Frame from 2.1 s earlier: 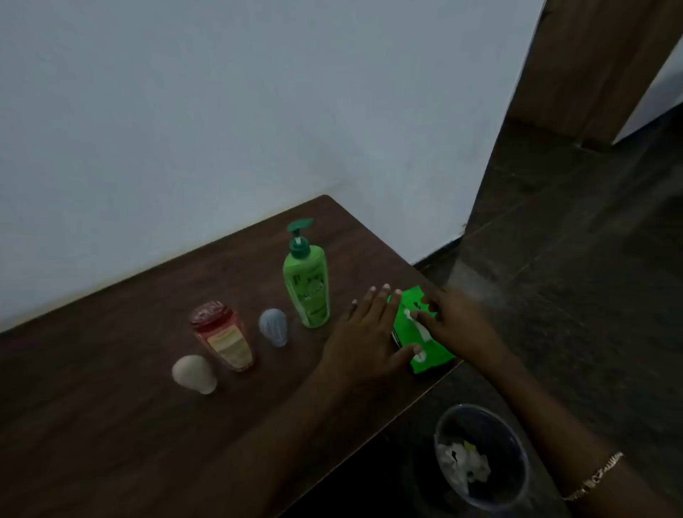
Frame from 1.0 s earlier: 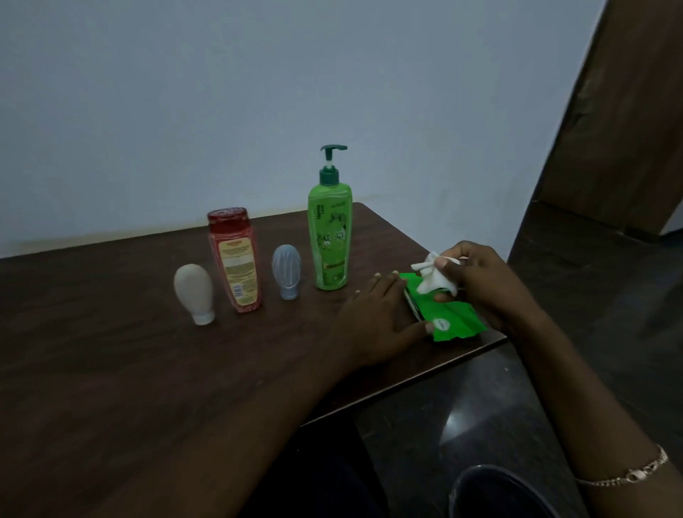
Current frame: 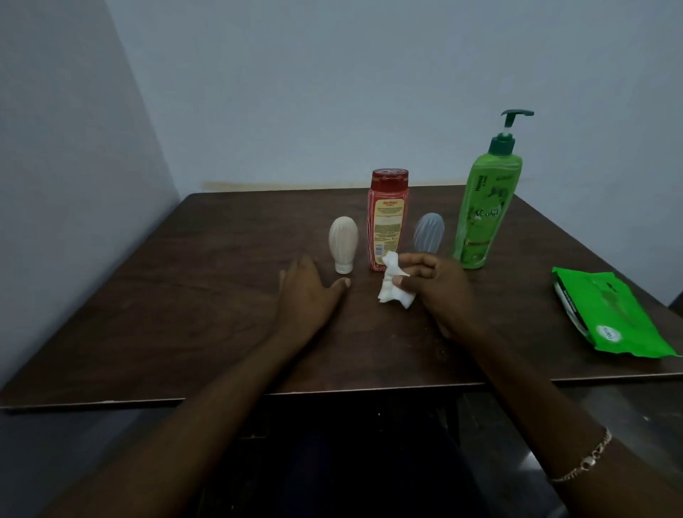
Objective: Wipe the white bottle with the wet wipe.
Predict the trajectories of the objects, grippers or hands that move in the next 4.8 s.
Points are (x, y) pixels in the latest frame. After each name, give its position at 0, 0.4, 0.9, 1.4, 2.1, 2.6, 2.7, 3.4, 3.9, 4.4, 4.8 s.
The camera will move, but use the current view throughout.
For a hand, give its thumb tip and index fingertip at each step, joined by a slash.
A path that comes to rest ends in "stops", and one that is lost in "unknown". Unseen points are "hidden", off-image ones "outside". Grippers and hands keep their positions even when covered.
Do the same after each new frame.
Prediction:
white wet wipe: (394, 282) (392, 286) (395, 289) (408, 291) (423, 293) (419, 297) (410, 300) (396, 301) (419, 298) (386, 309) (393, 305)
small white bottle: (343, 244) (343, 243) (334, 243) (345, 278) (383, 290) stops
left hand: (346, 278)/(319, 271) (358, 271)/(332, 264) (344, 272)/(325, 266) (334, 304)/(326, 301) (365, 303)/(360, 290) (366, 303)/(360, 292) (366, 302)/(359, 293) (367, 304)/(360, 291) (367, 309)/(362, 294) stops
right hand: (396, 280)/(398, 262) (397, 279)/(389, 273) (393, 279)/(392, 279) (402, 293)/(410, 278) (422, 287)/(423, 284) (410, 290)/(412, 288) (407, 292)/(408, 289) (400, 298)/(398, 292) (422, 292)/(419, 284) (385, 306)/(384, 299) (394, 303)/(395, 294)

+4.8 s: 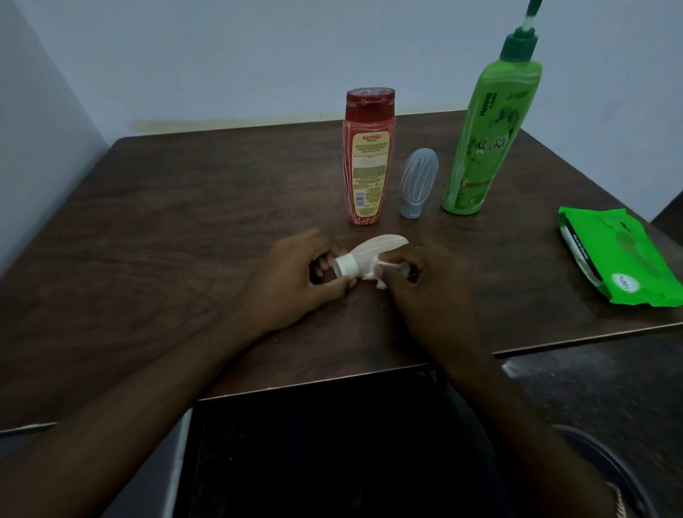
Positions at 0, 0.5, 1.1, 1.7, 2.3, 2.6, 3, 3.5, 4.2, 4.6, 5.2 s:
white wet wipe: (381, 269) (401, 264) (421, 255) (421, 255) (392, 264) (371, 270) (412, 258) (375, 271) (373, 272) (423, 256) (407, 257)
right hand: (383, 267)/(383, 256) (401, 259)/(398, 250) (421, 243)/(419, 236) (422, 243)/(420, 236) (395, 257)/(394, 246) (369, 264)/(368, 254) (413, 246)/(413, 239) (377, 267)/(374, 257) (370, 269)/(368, 261) (422, 248)/(422, 243) (410, 245)/(409, 237)

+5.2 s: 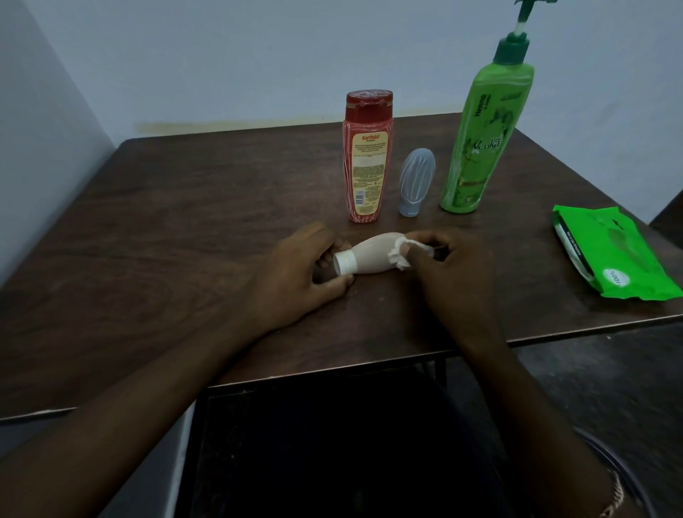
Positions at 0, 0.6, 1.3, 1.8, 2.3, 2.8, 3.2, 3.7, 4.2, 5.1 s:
white wet wipe: (404, 252) (381, 246) (383, 242) (418, 250) (362, 264) (414, 255) (381, 274) (405, 264) (403, 261) (380, 269)
small white bottle: (371, 254) (363, 259) (363, 259) (374, 256) (349, 258) (372, 254) (365, 253) stops
right hand: (407, 241)/(407, 233) (379, 238)/(373, 228) (377, 233)/(373, 228) (413, 242)/(411, 234) (360, 256)/(362, 253) (414, 246)/(411, 235) (377, 267)/(377, 262) (407, 258)/(405, 245) (404, 255)/(401, 249) (382, 265)/(380, 259)

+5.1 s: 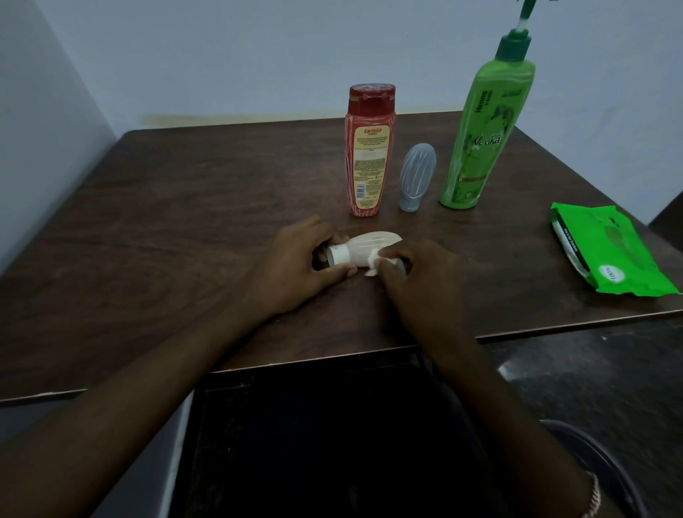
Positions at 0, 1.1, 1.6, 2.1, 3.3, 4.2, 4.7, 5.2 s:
white wet wipe: (380, 262) (368, 265) (410, 251) (366, 263) (412, 250) (391, 246) (408, 249) (385, 240)
right hand: (381, 258)/(379, 252) (365, 261)/(365, 258) (415, 242)/(409, 239) (365, 258)/(364, 255) (411, 240)/(410, 233) (384, 240)/(385, 230) (407, 239)/(406, 232) (385, 231)/(381, 222)

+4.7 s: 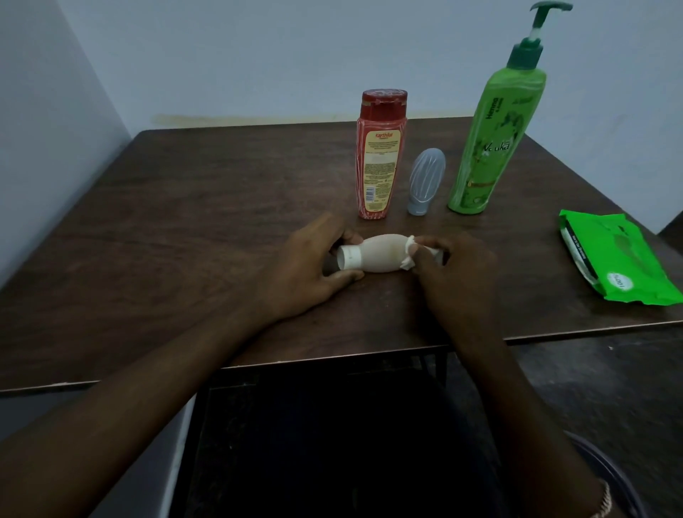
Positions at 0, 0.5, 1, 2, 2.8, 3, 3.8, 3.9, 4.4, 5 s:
white wet wipe: (416, 252) (394, 243) (404, 241) (358, 249) (398, 246) (373, 247) (407, 242) (392, 253) (426, 228) (396, 249)
small white bottle: (379, 253) (367, 247) (368, 246) (344, 254) (371, 227) (368, 219) (363, 238) (357, 242) (360, 235) (371, 251)
left hand: (359, 273)/(355, 244) (357, 263)/(349, 238) (356, 268)/(348, 224) (348, 266)/(345, 247) (346, 246)/(337, 228) (347, 243)/(338, 226) (344, 242)/(342, 215) (348, 237)/(342, 208) (381, 232)/(380, 193) (390, 261)/(378, 249)
right hand: (415, 242)/(414, 235) (394, 233)/(390, 225) (402, 230)/(400, 222) (357, 249)/(359, 251) (407, 238)/(406, 226) (379, 246)/(378, 240) (406, 235)/(402, 223) (390, 246)/(388, 237) (432, 226)/(434, 211) (407, 262)/(400, 252)

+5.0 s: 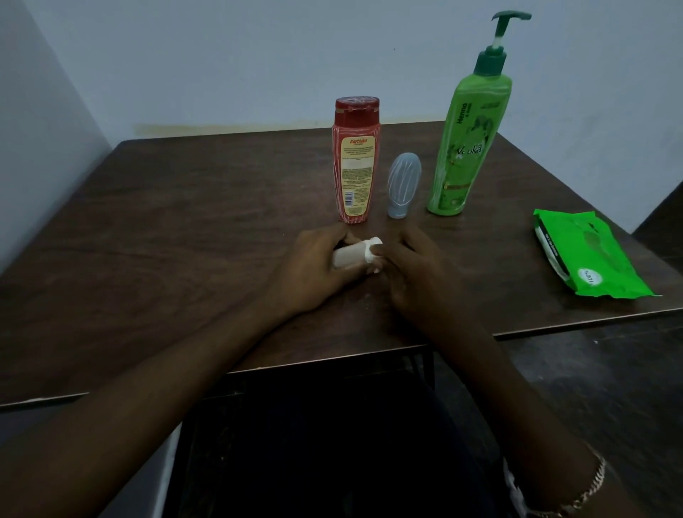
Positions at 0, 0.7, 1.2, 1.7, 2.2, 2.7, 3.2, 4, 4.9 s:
white wet wipe: (374, 252) (378, 250) (388, 231) (385, 252) (413, 243) (390, 244) (395, 254) (389, 227) (390, 221)
small white bottle: (350, 255) (363, 264) (362, 250) (363, 239) (358, 238) (355, 247) (355, 247) (351, 241) (272, 195)
left hand: (369, 264)/(357, 252) (376, 274)/(360, 257) (377, 263)/(355, 246) (371, 255)/(353, 240) (367, 247)/(354, 239) (368, 254)/(363, 241) (366, 252)/(364, 240) (366, 250)/(364, 230) (275, 204)/(262, 180)
right hand: (385, 265)/(378, 255) (380, 242)/(374, 237) (387, 245)/(370, 238) (389, 256)/(375, 254) (425, 244)/(415, 235) (395, 240)/(390, 229) (399, 248)/(394, 244) (397, 223)/(392, 219) (389, 219)/(387, 208)

